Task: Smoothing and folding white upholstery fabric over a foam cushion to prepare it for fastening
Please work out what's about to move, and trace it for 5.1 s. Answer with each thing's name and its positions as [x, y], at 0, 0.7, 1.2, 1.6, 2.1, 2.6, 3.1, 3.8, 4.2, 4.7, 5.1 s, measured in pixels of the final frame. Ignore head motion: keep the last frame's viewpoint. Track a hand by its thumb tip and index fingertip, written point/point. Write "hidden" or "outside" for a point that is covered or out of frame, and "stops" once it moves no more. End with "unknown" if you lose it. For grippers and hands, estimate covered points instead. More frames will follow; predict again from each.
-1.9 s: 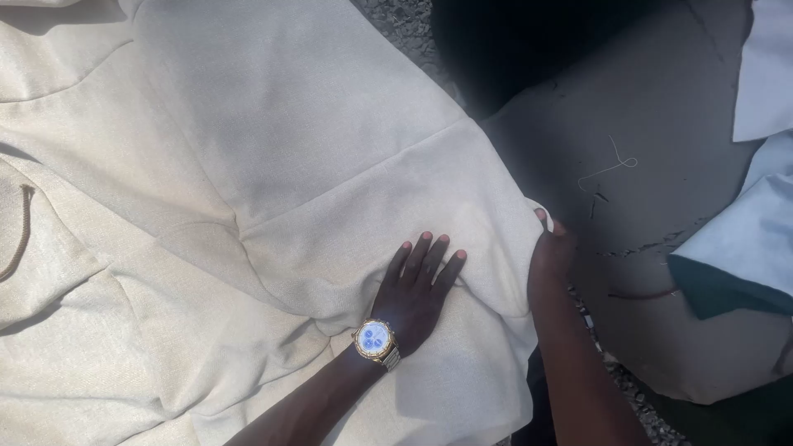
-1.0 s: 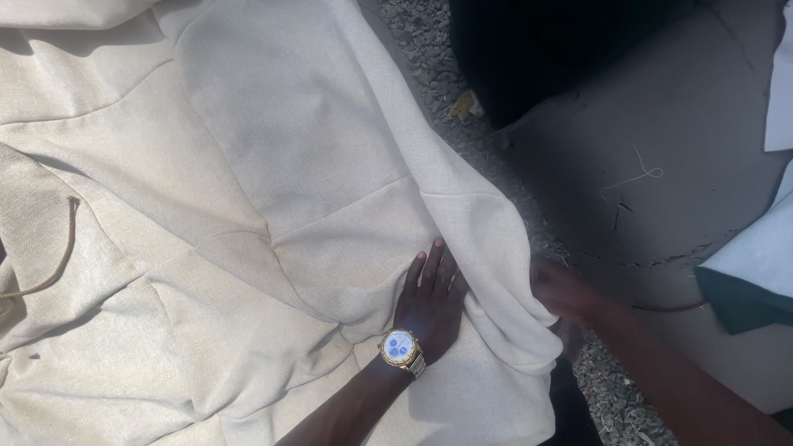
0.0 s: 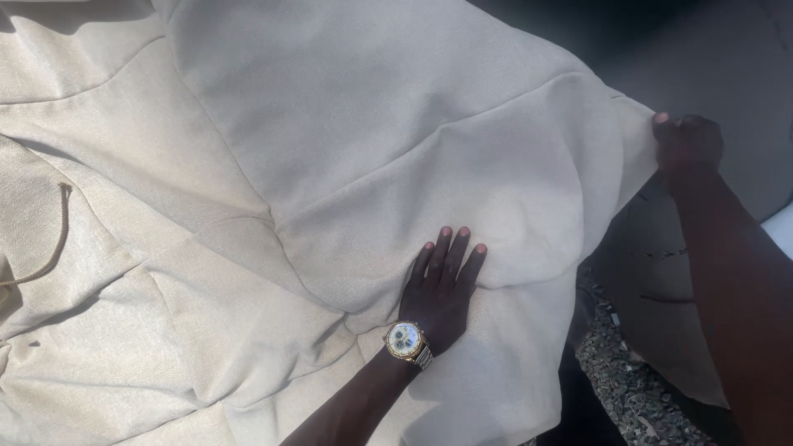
white upholstery fabric: [270, 217] [275, 219] [261, 237] [251, 238] [263, 224] [256, 227] [254, 232] [254, 226] [253, 222] [275, 220] [279, 227]
left hand: [457, 279]/[481, 247] [478, 234]/[478, 223] [447, 357]/[445, 311] [437, 354]/[447, 320] [440, 256]/[450, 241] [459, 270]/[458, 249] [462, 256]/[461, 248] [457, 259]/[460, 257] [474, 264]/[462, 244] [496, 261]/[494, 235] [509, 244]/[503, 229]
right hand: [661, 115]/[666, 144] [491, 325]/[476, 321] [469, 307]/[465, 318] [479, 357]/[452, 329] [445, 373]/[437, 317] [432, 291]/[423, 277] [385, 392]/[362, 363] [474, 349]/[456, 304] [468, 325]/[453, 294] [538, 294]/[514, 261] [505, 276]/[515, 269]

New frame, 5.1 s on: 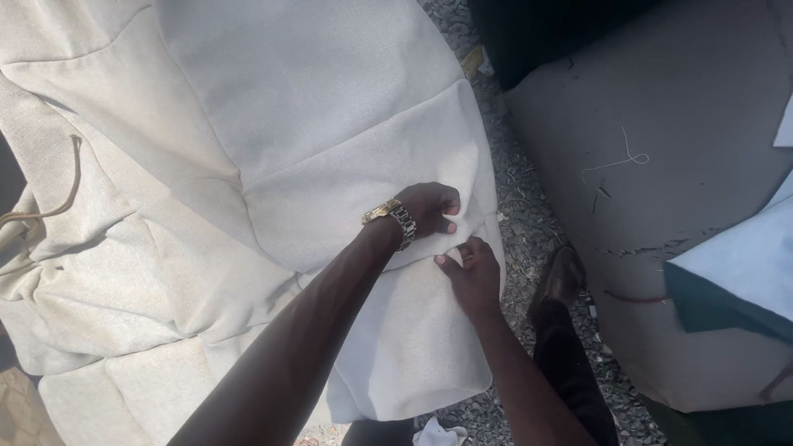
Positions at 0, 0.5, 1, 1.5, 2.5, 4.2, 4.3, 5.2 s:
white upholstery fabric: [238, 192] [238, 190] [233, 186] [232, 186] [244, 181] [179, 239] [164, 259] [170, 280]
left hand: [455, 231]/[452, 216] [447, 226]/[452, 211] [460, 228]/[456, 214] [469, 220]/[455, 201] [485, 223]/[474, 211] [268, 188]/[291, 135] [221, 315]/[237, 257] [220, 319]/[199, 317]
right hand: [441, 259]/[456, 254] [454, 269]/[462, 268] [441, 294]/[421, 262] [458, 308]/[445, 260] [469, 285]/[440, 245] [262, 332]/[275, 318] [232, 343]/[248, 316] [243, 308]/[242, 305]

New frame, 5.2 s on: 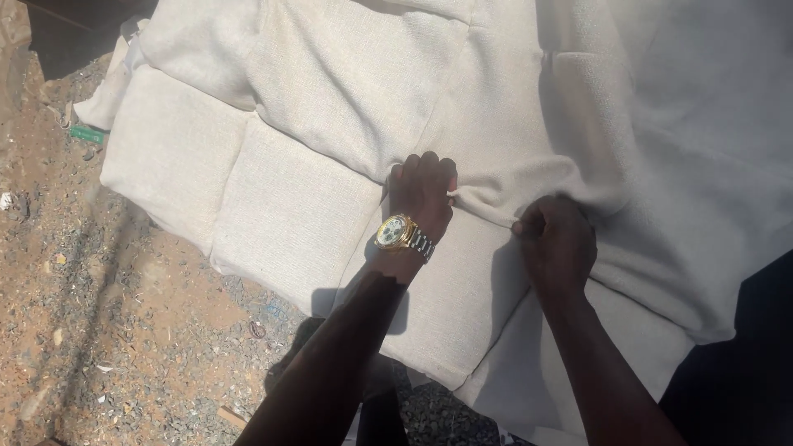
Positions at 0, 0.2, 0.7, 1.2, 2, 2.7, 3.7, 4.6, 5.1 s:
white upholstery fabric: [465, 130] [465, 132] [475, 126] [466, 124] [453, 125] [445, 116] [439, 120] [448, 113] [427, 114]
left hand: [445, 203]/[447, 188] [458, 255]/[454, 244] [498, 233]/[511, 220] [473, 271]/[504, 239] [487, 253]/[487, 263] [408, 235]/[439, 202] [434, 232]/[450, 189] [442, 182]/[434, 169] [414, 199]/[403, 189]
right hand: [518, 224]/[526, 221] [537, 269]/[547, 259] [531, 251]/[542, 243] [535, 282]/[528, 247] [515, 252]/[528, 260] [473, 245]/[473, 243] [466, 184]/[475, 181] [467, 249]/[464, 226] [432, 249]/[414, 206]

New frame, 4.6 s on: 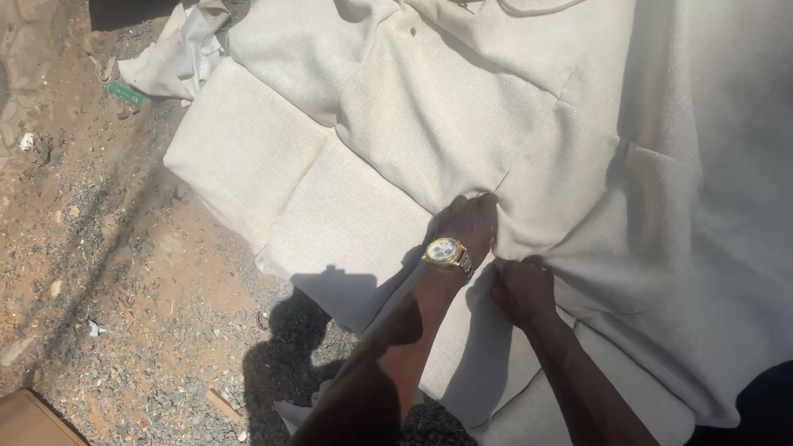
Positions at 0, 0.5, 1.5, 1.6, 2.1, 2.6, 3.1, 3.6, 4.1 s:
white upholstery fabric: [508, 161] [499, 166] [486, 142] [484, 147] [485, 140] [500, 152] [505, 153] [504, 153] [517, 162]
left hand: [493, 226]/[488, 213] [469, 240]/[458, 227] [463, 196]/[431, 198] [457, 199]/[433, 203] [463, 194]/[437, 199] [443, 263]/[445, 238] [456, 267]/[452, 226] [465, 259]/[454, 223] [502, 303]/[523, 279]
right hand: [498, 287]/[496, 263] [479, 290]/[468, 246] [454, 281]/[464, 235] [455, 274]/[462, 245] [435, 256]/[437, 232] [533, 314]/[520, 276] [576, 354]/[555, 304] [522, 325]/[531, 297] [552, 334]/[557, 306]

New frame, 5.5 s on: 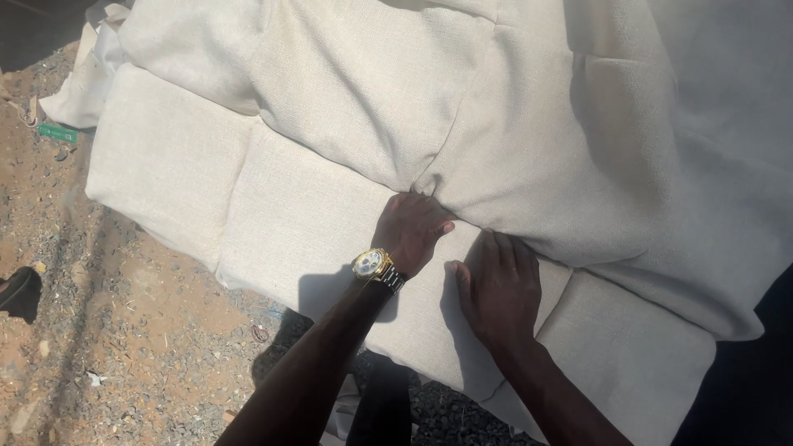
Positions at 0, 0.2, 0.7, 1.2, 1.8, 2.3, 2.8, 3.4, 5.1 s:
white upholstery fabric: [452, 130] [453, 135] [448, 149] [450, 148] [460, 154] [454, 159] [481, 150] [521, 163] [522, 194]
left hand: [454, 228]/[447, 224] [454, 222]/[442, 231] [385, 298]/[379, 262] [362, 342]/[359, 306] [371, 330]/[357, 303] [358, 321]/[357, 302] [610, 403]/[574, 343] outside outside
right hand: [452, 260]/[483, 235] [453, 257]/[473, 238] [525, 323]/[558, 345] [486, 422]/[480, 399] [455, 438]/[457, 437] [467, 413]/[503, 376] [792, 427]/[774, 391] outside [648, 398]/[619, 404]

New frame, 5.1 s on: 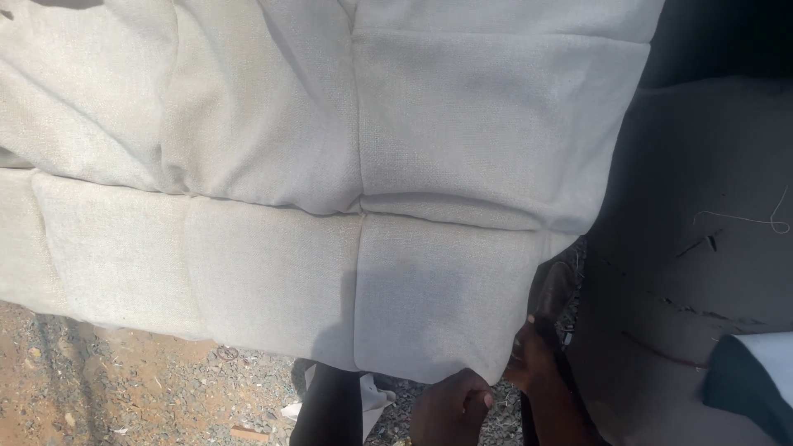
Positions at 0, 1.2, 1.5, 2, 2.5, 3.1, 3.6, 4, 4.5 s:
white upholstery fabric: [316, 155] [321, 180] [320, 152] [330, 150] [345, 182] [283, 157] [252, 135] [244, 153] [234, 187]
left hand: [487, 393]/[484, 397] [516, 311]/[526, 254] [517, 305]/[528, 250] [522, 298]/[526, 248] [516, 301]/[527, 250] [389, 304]/[382, 258] [393, 238]/[390, 224] [362, 355]/[348, 286] [368, 415]/[364, 386]
right hand: [531, 313]/[519, 325] [544, 324]/[522, 330] [508, 293]/[494, 299] [496, 274]/[492, 288] [537, 320]/[535, 286] [507, 334]/[516, 311] [436, 267]/[474, 230] [407, 336]/[437, 280] [421, 340]/[436, 288]

